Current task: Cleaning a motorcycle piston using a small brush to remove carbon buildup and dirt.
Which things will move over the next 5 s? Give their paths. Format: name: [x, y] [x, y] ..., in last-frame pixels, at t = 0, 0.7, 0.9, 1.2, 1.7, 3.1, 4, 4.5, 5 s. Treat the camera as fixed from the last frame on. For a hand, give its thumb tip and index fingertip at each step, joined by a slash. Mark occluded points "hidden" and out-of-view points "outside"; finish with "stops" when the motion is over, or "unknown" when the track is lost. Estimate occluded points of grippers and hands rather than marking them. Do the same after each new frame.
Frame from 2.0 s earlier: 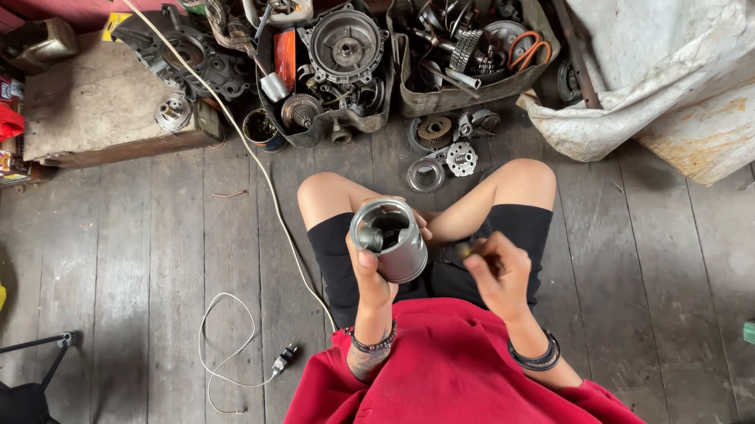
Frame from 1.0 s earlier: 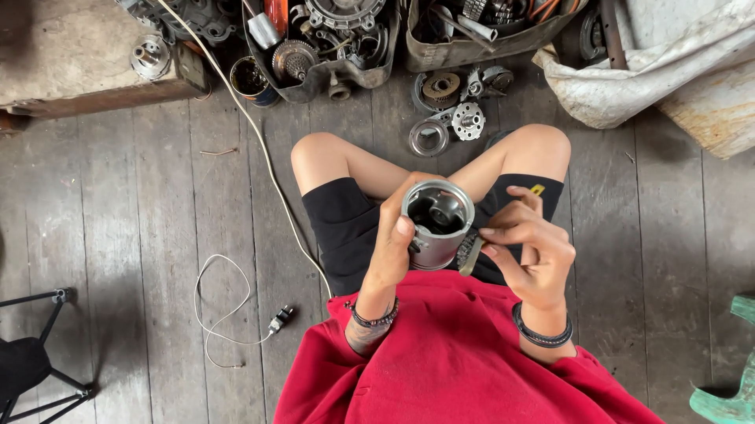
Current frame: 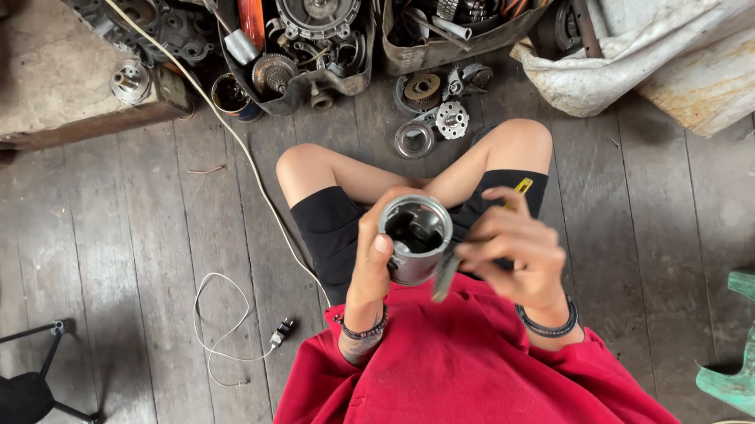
silver metal piston: [414, 238] [413, 231] [407, 231] [406, 230] [402, 219] [416, 222] [420, 236] stops
small yellow-handled wire brush: [474, 245] [483, 230] [461, 250] [451, 256] [480, 228] [471, 220] [494, 211] [488, 224] [495, 221]
left hand: [379, 236]/[433, 202] [388, 240]/[423, 192] [386, 237]/[419, 193] [385, 239]/[416, 191] [386, 234]/[400, 176] [390, 219]/[422, 186] [413, 251]/[426, 190] [419, 260]/[430, 189] [417, 257]/[437, 190]
right hand: [457, 256]/[460, 259] [468, 236]/[470, 233] [445, 262]/[449, 263] [431, 271]/[435, 270] [459, 234]/[466, 232] [466, 220]/[462, 215] [457, 250]/[477, 209] [451, 268]/[474, 223] [458, 263]/[483, 219]

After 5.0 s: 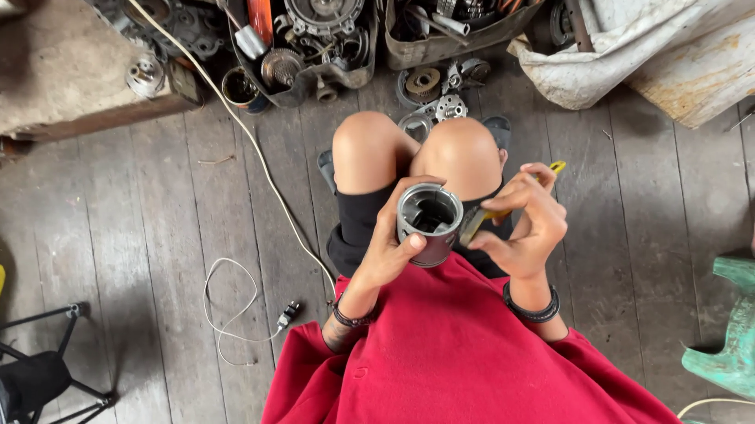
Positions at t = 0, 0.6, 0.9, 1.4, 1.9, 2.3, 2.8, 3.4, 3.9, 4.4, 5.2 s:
silver metal piston: [429, 223] [412, 219] [416, 218] [416, 215] [410, 211] [412, 211] [409, 211] [410, 217] [407, 213] [409, 211] [408, 204]
small yellow-handled wire brush: [494, 210] [474, 191] [478, 199] [481, 183] [463, 196] [473, 185] [470, 191] [477, 182] [466, 196] [468, 202] [462, 206]
left hand: [422, 242]/[441, 180] [394, 224]/[424, 181] [403, 225]/[429, 177] [410, 232]/[426, 176] [399, 217]/[419, 169] [401, 222]/[422, 170] [396, 219]/[420, 169] [397, 232]/[425, 180] [393, 224]/[417, 173] [399, 229]/[418, 170] [400, 231]/[414, 165]
right hand: [460, 248]/[483, 208] [445, 224]/[465, 188] [445, 236]/[467, 196] [452, 216]/[469, 179] [435, 239]/[451, 196] [445, 220]/[462, 184] [436, 231]/[457, 193] [443, 217]/[465, 183] [432, 236]/[455, 197] [433, 247]/[455, 206] [423, 251]/[445, 209]

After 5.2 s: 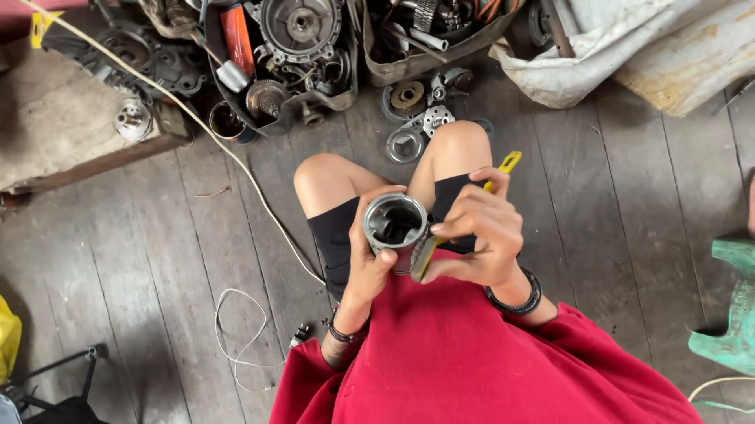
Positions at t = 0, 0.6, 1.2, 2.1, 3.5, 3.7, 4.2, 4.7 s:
small yellow-handled wire brush: [448, 231] [437, 235] [453, 207] [458, 212] [453, 235] [457, 231] [452, 234] [456, 225]
right hand: [413, 280]/[433, 234] [402, 283]/[422, 240] [425, 248]/[442, 208] [427, 256]/[446, 212] [420, 280]/[440, 235] [425, 276]/[446, 229] [418, 282]/[438, 235] [424, 272]/[446, 223]

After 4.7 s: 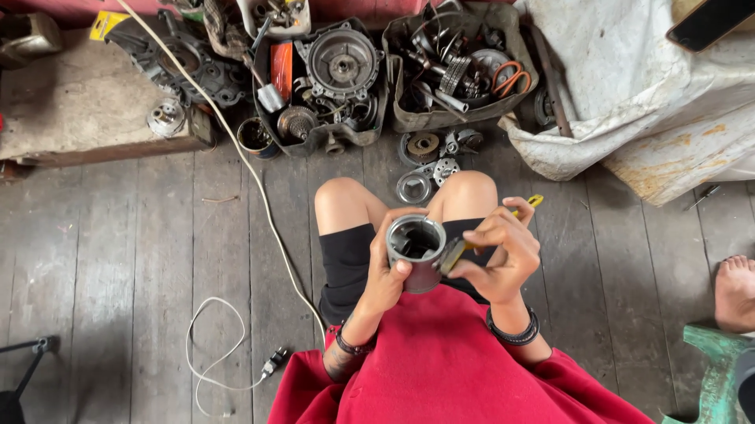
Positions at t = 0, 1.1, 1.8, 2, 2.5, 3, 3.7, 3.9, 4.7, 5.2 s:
small yellow-handled wire brush: [474, 243] [472, 253] [471, 234] [458, 256] [482, 237] [466, 261] [467, 253] [477, 235] [472, 251] [468, 243]
right hand: [440, 280]/[463, 241] [439, 291]/[458, 254] [437, 264]/[461, 233] [425, 296]/[448, 259] [450, 267]/[471, 235] [434, 301]/[454, 263] [432, 291]/[456, 254] [445, 266]/[466, 235] [440, 290]/[460, 250] [434, 279]/[456, 243]

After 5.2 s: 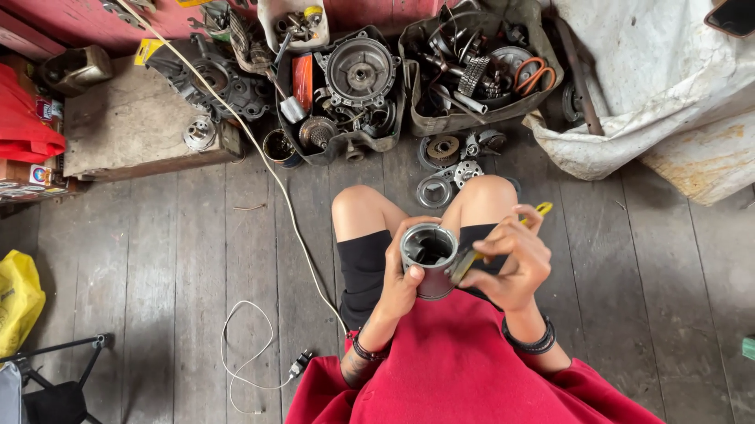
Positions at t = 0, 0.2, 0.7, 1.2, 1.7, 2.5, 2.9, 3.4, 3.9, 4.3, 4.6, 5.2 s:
right hand: [451, 288]/[474, 251] [443, 295]/[465, 258] [444, 280]/[471, 247] [455, 288]/[479, 249] [459, 292]/[480, 253] [464, 274]/[481, 241] [465, 282]/[484, 245] [459, 290]/[480, 252] [457, 283]/[480, 246] [448, 293]/[470, 257] [449, 290]/[472, 254] [456, 273]/[478, 242]

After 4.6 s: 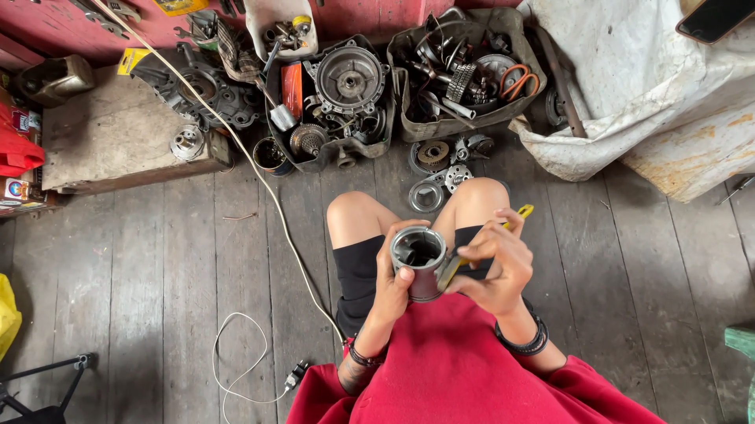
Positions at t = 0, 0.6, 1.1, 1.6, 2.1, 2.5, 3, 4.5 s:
right hand: [436, 293]/[458, 257] [442, 275]/[463, 244] [437, 290]/[459, 255] [448, 298]/[469, 261] [443, 284]/[466, 251] [443, 282]/[464, 249] [440, 298]/[460, 264] [444, 286]/[469, 248]

